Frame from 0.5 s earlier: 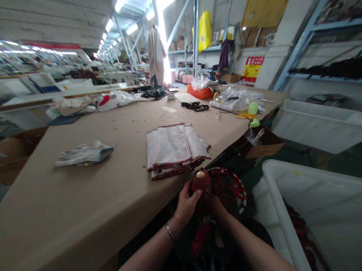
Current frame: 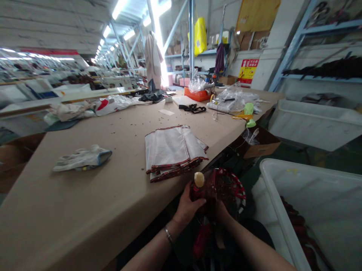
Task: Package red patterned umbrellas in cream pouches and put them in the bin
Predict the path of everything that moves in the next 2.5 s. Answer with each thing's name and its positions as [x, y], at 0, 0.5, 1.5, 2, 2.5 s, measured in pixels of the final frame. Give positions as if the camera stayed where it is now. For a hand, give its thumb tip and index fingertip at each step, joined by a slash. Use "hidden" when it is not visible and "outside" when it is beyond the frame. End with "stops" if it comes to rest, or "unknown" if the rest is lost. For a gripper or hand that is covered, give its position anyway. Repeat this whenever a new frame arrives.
red patterned pouch with cream lining: [203, 193] [188, 190] [223, 201] [220, 200] [218, 209]
left hand: [204, 198]/[195, 178] [176, 192]/[174, 195] [155, 169]/[160, 164] [156, 163]/[159, 166] [154, 165]/[157, 166]

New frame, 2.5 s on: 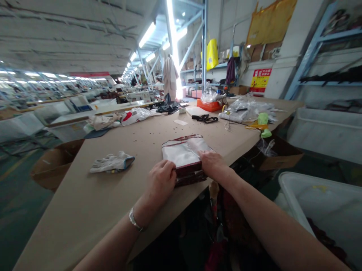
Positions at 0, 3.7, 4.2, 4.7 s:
red patterned pouch with cream lining: [182, 154] [205, 189] [224, 205] [238, 217]
left hand: [172, 171]/[175, 173] [206, 195]/[204, 191] [193, 171]/[193, 170] [198, 172]/[201, 174]
right hand: [202, 160]/[197, 156] [217, 190]/[212, 185] unknown

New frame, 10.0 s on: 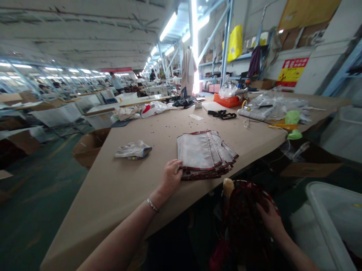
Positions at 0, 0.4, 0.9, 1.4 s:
red patterned pouch with cream lining: hidden [242, 218] [239, 226] [239, 226]

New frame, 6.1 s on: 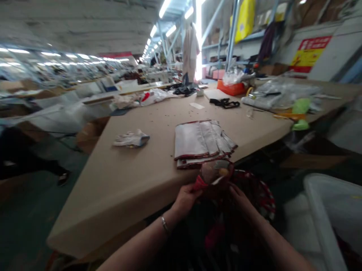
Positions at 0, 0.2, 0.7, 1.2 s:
red patterned pouch with cream lining: [215, 178] [223, 168] [280, 179] hidden
left hand: [208, 193]/[207, 193] [213, 182]/[214, 181] [177, 157]/[178, 156] [178, 160]/[183, 156]
right hand: [228, 189]/[224, 183] [232, 185]/[225, 173] [274, 178]/[273, 173] unknown

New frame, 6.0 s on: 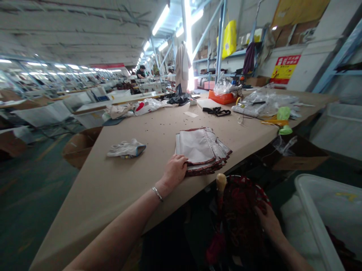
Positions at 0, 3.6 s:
red patterned pouch with cream lining: [243, 212] [255, 216]
red patterned pouch with cream lining: [196, 146] [219, 180]
left hand: [185, 164]/[189, 162] [227, 202]/[218, 179]
right hand: [255, 205]/[257, 202] [222, 201]/[215, 201]

